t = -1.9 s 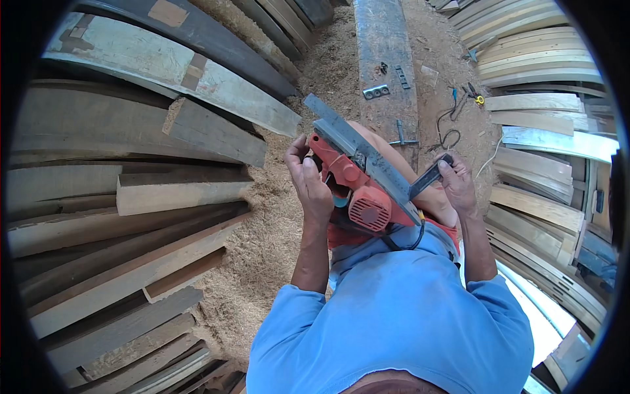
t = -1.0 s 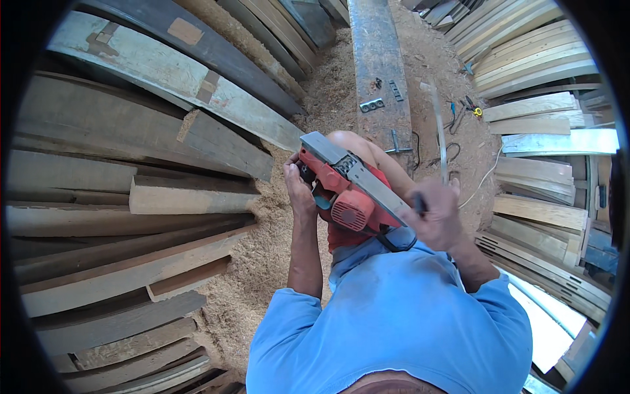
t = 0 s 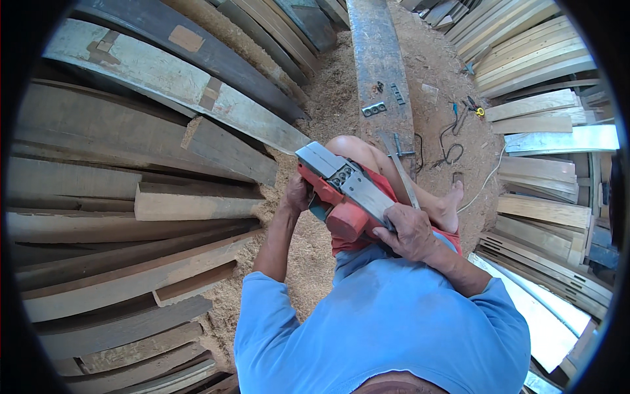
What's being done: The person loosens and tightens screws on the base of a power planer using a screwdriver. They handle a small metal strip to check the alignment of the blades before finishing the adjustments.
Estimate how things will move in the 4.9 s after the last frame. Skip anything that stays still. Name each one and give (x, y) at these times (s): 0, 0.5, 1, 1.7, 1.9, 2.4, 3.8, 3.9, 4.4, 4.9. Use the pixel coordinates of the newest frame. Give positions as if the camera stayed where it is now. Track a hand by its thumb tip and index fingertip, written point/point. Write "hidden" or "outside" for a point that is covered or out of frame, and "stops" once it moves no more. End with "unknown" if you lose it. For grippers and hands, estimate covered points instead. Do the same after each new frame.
red electric planer: (345, 193) (347, 190) (347, 194) (353, 192) (355, 191) (361, 192) (358, 195) (358, 195) (361, 193) (356, 196)
metal try square with black handle: (407, 182) (404, 181) (410, 170) (385, 185) (385, 183) (389, 185) (387, 189) stops
right hand: (376, 233)/(389, 220) (378, 229)/(391, 215) (438, 189)/(433, 168) (435, 174)/(428, 173) (434, 172)/(428, 171) (439, 173)/(430, 172) (442, 177)/(435, 173) (443, 177)/(435, 175) stops

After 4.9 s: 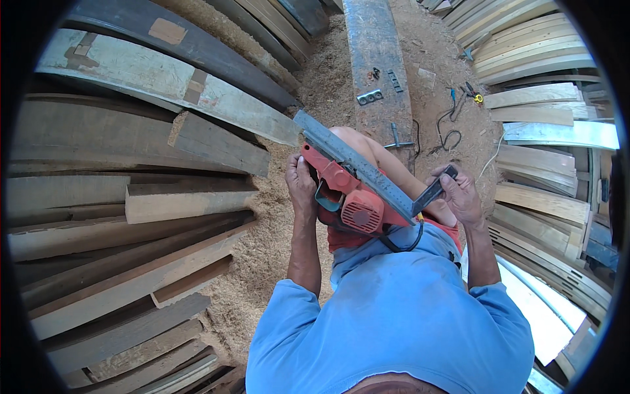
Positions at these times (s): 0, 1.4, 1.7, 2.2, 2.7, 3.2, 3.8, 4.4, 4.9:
red electric planer: (352, 190) (346, 190) (344, 186) (326, 194) (315, 180) (321, 175) stops
metal try square with black handle: (383, 186) (410, 177) (405, 171) (394, 171) (365, 154) (360, 178) stops
left hand: (299, 156)/(308, 158) (302, 175)/(302, 162) (299, 160)/(308, 150) (277, 176)/(292, 161) (277, 160)/(303, 146) (284, 150)/(311, 138) stops
right hand: (445, 176)/(434, 173) (393, 234)/(394, 200) (388, 240)/(392, 201) (364, 240)/(371, 198) (337, 223)/(351, 179) (334, 205)/(345, 159) (333, 205)/(347, 161) (336, 199)/(347, 159) (335, 205)/(348, 176)

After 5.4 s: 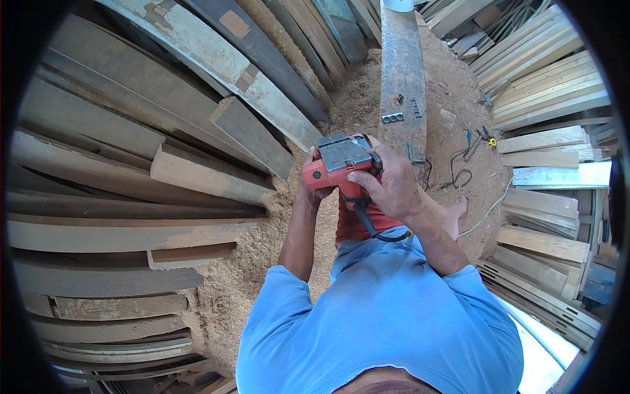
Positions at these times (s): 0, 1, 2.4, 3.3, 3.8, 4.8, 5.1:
red electric planer: (341, 164) (341, 165) (344, 167) (351, 175) (359, 175) (370, 173) (366, 173)
metal try square with black handle: (375, 159) (377, 158) (386, 149) (417, 155) (406, 148) (395, 158) (386, 155)
left hand: (312, 146)/(339, 142) (311, 146)/(337, 142) (320, 141)/(336, 145) (320, 141)/(336, 146) (323, 136)/(335, 156) (351, 176)/(330, 148) (343, 173)/(324, 144)
right hand: (353, 174)/(365, 139) (353, 175)/(367, 150) (363, 186)/(368, 164) (418, 162)/(417, 137) (442, 162)/(438, 155) (429, 165)/(423, 161) (409, 169)/(404, 168)

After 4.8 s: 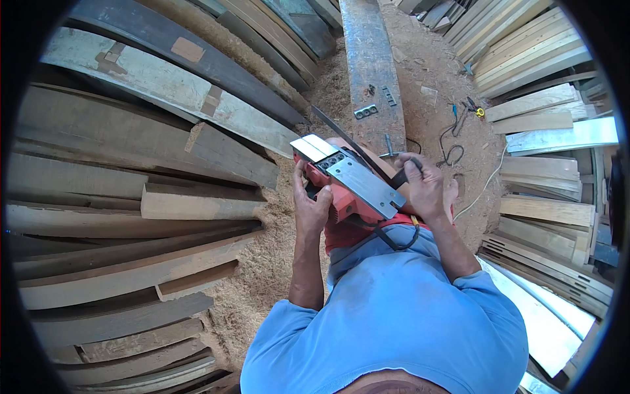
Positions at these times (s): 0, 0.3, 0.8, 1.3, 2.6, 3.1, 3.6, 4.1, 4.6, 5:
red electric planer: (346, 179) (342, 181) (324, 175) stops
metal try square with black handle: (369, 161) (363, 162) (358, 164) (352, 153) (334, 159) (342, 159) (362, 137) (311, 157) (305, 170) (335, 155)
left hand: (327, 187)/(302, 160) (318, 186)/(295, 158) (299, 183)/(287, 148) (315, 175)/(308, 154) (311, 170)/(304, 155) (305, 169)/(300, 154) (288, 168)/(285, 153) (298, 169)/(299, 155) (299, 167)/(304, 158) (294, 163)/(296, 155)
right hand: (406, 162)/(401, 158) (386, 170)/(380, 170) (394, 172)/(390, 165) (404, 162)/(400, 158) (398, 160)/(393, 158) (401, 158)/(396, 156) (415, 139)/(410, 136) (389, 166)/(383, 165) (386, 174)/(381, 173) (400, 148)/(394, 144)

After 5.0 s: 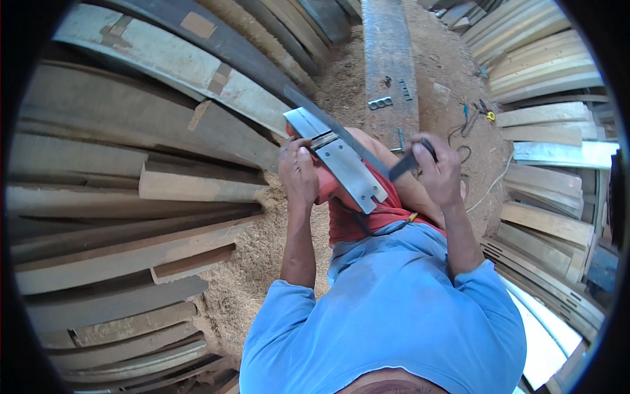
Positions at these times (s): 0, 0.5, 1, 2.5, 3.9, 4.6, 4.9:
red electric planer: (336, 163) (332, 163) (335, 161) (355, 168) stops
metal try square with black handle: (365, 154) (416, 155) (416, 141) stops
T-handle socket wrench: (402, 143) (402, 143) (403, 142) (357, 147) (365, 141) (355, 142) (371, 136)
left hand: (303, 152)/(305, 142) (308, 147)/(289, 135) (305, 140)/(292, 132) (329, 144)/(319, 129) (326, 159)/(333, 145) stops
right hand: (415, 145)/(409, 141) (413, 143)/(417, 141) (402, 148)/(403, 141) (365, 147)/(364, 145) (375, 147)/(371, 145) (366, 147)/(364, 148) (378, 140)/(373, 143)

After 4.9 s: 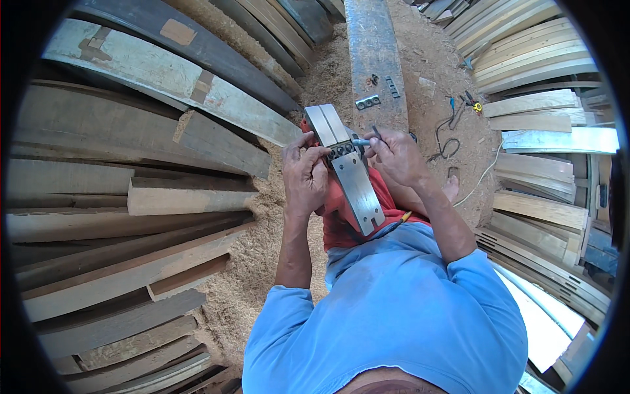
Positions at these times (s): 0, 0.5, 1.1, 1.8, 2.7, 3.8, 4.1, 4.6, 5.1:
T-handle socket wrench: (366, 142) (358, 148) (357, 147) (357, 148) (352, 150) (344, 151) (346, 154) (365, 141) (363, 145)
right hand: (370, 141)/(364, 144) (364, 149)/(362, 149) (365, 151)/(359, 143) (368, 159)/(351, 137) (357, 161)/(347, 139) (353, 163)/(343, 142) (357, 165)/(348, 145) (368, 153)/(360, 133) (368, 156)/(361, 137)

